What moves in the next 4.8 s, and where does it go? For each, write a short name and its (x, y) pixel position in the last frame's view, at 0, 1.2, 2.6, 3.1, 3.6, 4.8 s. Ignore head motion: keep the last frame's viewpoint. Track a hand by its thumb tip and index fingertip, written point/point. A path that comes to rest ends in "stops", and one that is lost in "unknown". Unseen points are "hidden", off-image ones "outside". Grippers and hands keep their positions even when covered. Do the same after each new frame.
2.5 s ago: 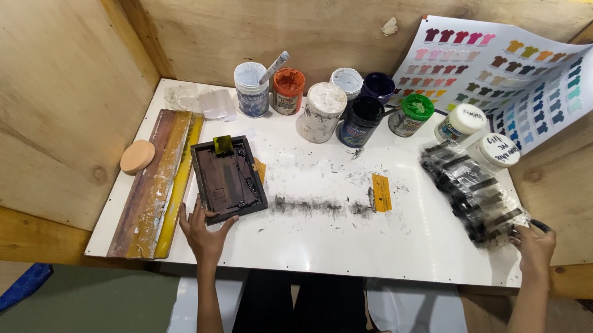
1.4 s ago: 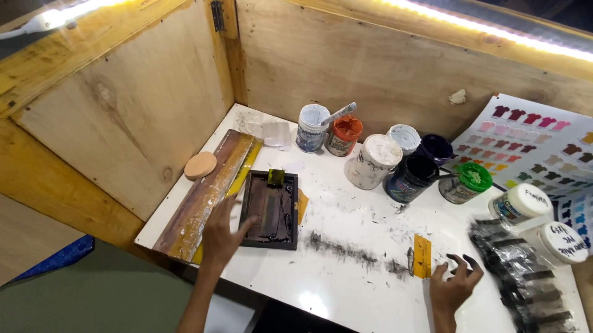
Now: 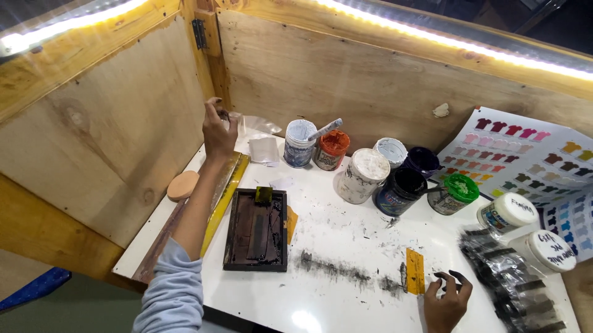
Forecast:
clear plastic sheet: (254, 126) (332, 278) (346, 244) (348, 242) (347, 248) (343, 247)
left hand: (231, 114)/(221, 101) (326, 241)/(327, 214) (296, 225)/(303, 210) (295, 224)/(304, 210) (335, 248)/(335, 228) (251, 273)/(235, 264)
right hand: (441, 282)/(441, 274) (374, 246)/(361, 245) (390, 226)/(394, 223) (396, 224)/(399, 221) (366, 235)/(368, 226) (417, 238)/(416, 237)

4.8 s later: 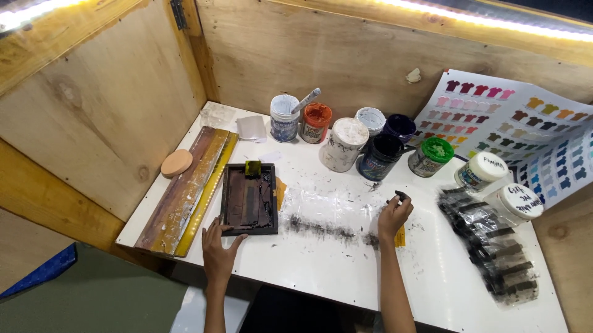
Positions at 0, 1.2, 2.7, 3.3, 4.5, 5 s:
small black screen-printing frame: (250, 199) (309, 206) (318, 211) stops
small yellow-green squeegee: (253, 168) (253, 168) (253, 168) (326, 181) (338, 186) (334, 187)
clear plastic sheet: (331, 211) (348, 215) (346, 210) stops
left hand: (246, 236)/(230, 229) (301, 242)/(287, 231) (305, 241)/(298, 236) (304, 244)/(298, 237) (334, 243)/(297, 206) (332, 245)/(298, 205)
right hand: (399, 197)/(399, 197) (354, 197)/(352, 191) (342, 209)/(347, 194) (334, 184)/(337, 171) (338, 188)/(340, 182) (338, 188)/(337, 187)

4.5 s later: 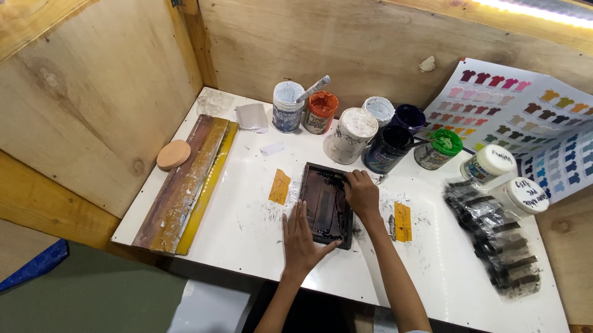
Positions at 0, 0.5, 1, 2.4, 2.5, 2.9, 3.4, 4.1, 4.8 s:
small yellow-green squeegee: (345, 180) (340, 180) (332, 176) (322, 228) (322, 227) (343, 180) (343, 177) (331, 204) (334, 209)
left hand: (342, 240)/(304, 202) (340, 243)/(305, 202) (340, 243)/(306, 202) (330, 244)/(304, 203) (331, 245)/(304, 203) (341, 245)/(304, 203) stops
right hand: (344, 182)/(346, 176) (344, 182)/(343, 181) (338, 179)/(336, 177) (334, 236)/(324, 226) (334, 237)/(325, 226) (346, 180)/(344, 178) (349, 181)/(346, 178) (342, 217)/(337, 208) (343, 212)/(341, 209)

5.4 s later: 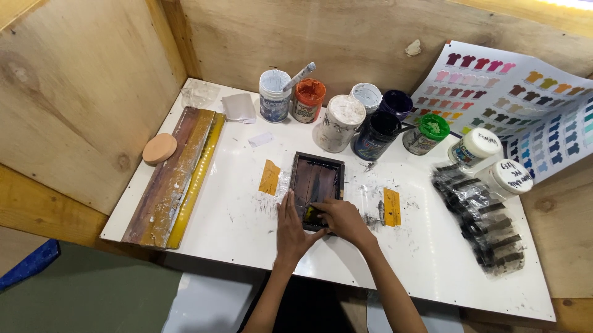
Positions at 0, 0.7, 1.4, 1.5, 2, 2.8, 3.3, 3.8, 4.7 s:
small yellow-green squeegee: (312, 212) (313, 211) (311, 205) (313, 201) (314, 183) (316, 167) (316, 162) (319, 160) (311, 191)
right hand: (323, 214)/(314, 207) (322, 217)/(317, 202) (321, 211)/(317, 201) (321, 206)/(317, 197) (322, 188)/(319, 177) (323, 172)/(322, 163) (323, 162)/(322, 154) (323, 161)/(325, 160) (323, 197)/(315, 189)

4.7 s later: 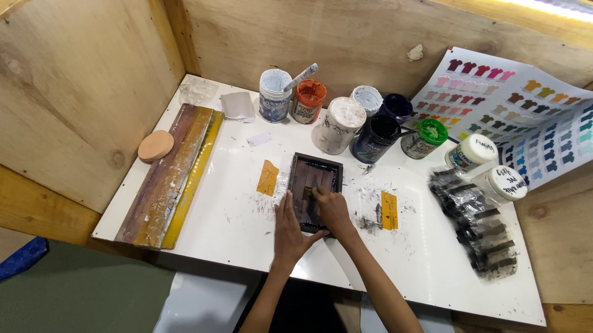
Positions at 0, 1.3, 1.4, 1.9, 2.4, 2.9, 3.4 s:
small yellow-green squeegee: (309, 193) (315, 173) (314, 173) (311, 197) (307, 216) (317, 185) (318, 165)
right hand: (321, 199)/(313, 192) (323, 176)/(318, 171) (322, 175)/(318, 172) (323, 203)/(314, 196) (321, 224)/(310, 217) (327, 190)/(320, 181) (324, 166)/(322, 155)

